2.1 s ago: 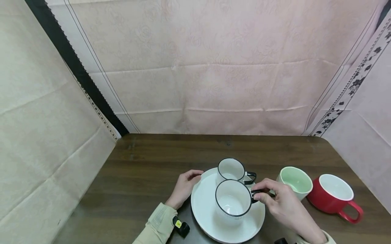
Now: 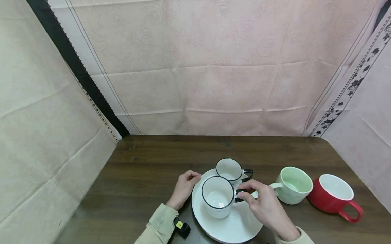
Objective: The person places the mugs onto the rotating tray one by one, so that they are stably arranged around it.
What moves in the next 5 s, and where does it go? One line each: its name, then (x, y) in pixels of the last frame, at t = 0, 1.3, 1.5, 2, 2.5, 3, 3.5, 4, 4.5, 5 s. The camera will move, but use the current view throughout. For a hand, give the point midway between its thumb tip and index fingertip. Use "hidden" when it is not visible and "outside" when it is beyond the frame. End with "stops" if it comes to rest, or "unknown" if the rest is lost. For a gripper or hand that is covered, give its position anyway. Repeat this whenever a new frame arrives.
large white mug with black rim and handle: (218, 197) (214, 198) (213, 199) (213, 197) (210, 197) (209, 197) (209, 197) (206, 196) stops
right hand: (236, 193) (232, 193) (232, 194) (232, 193) (229, 193) (227, 194) (227, 193) (225, 193) stops

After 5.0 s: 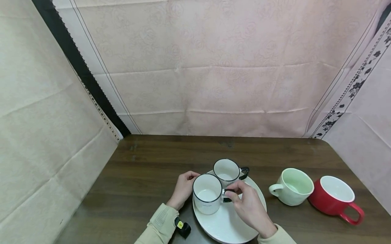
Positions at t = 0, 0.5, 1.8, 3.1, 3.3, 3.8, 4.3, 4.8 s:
right hand: (225, 192) (225, 190) (225, 189) (337, 175) (346, 180) (362, 196) (356, 201) (355, 201)

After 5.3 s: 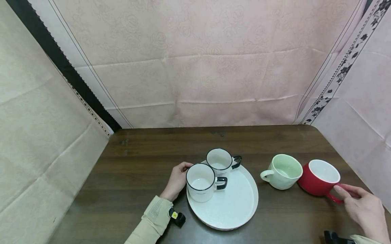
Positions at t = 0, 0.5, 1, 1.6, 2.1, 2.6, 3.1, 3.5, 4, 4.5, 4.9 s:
red mug with white interior: (320, 178) (319, 179) (324, 179) (334, 179) (337, 176) (332, 176) (322, 175) (315, 174) (305, 173) (294, 172) (287, 173)
right hand: (339, 186) (339, 188) (346, 191) (355, 187) (367, 184) (363, 183) (353, 181) (344, 180) (332, 178) (319, 177) (311, 176)

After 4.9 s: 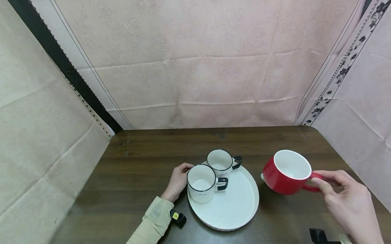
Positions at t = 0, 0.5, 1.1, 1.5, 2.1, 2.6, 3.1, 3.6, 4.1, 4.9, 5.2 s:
red mug with white interior: (287, 173) (275, 174) (264, 175) (258, 176) (249, 178) (246, 180) (244, 181) (243, 181) (240, 183) stops
right hand: (311, 176) (298, 176) (285, 175) (277, 175) (267, 177) (262, 178) (260, 178) (259, 177) (254, 175) (250, 174) (250, 173)

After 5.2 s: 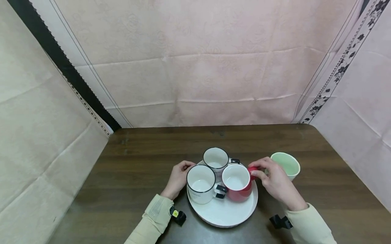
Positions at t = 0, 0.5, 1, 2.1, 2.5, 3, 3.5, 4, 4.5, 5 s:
right hand: (248, 171) (248, 170) (247, 169) (241, 165) (241, 164) (252, 161) (291, 156) (297, 162) (289, 166) (288, 165)

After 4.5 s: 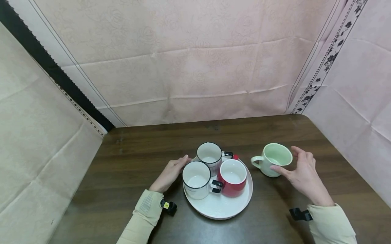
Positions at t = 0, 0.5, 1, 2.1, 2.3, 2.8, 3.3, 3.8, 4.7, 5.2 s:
light green mug: (276, 160) (276, 160) (279, 160) (279, 157) (281, 157) (282, 157) (283, 157) (286, 162) (276, 174) (258, 185)
left hand: (189, 158) (189, 158) (189, 158) (189, 158) (189, 163) (187, 175) (186, 170) (186, 170) (186, 168) (185, 164)
right hand: (282, 157) (281, 156) (285, 156) (263, 169) (269, 174) (274, 171) (292, 170) (306, 169) (299, 174) (279, 181)

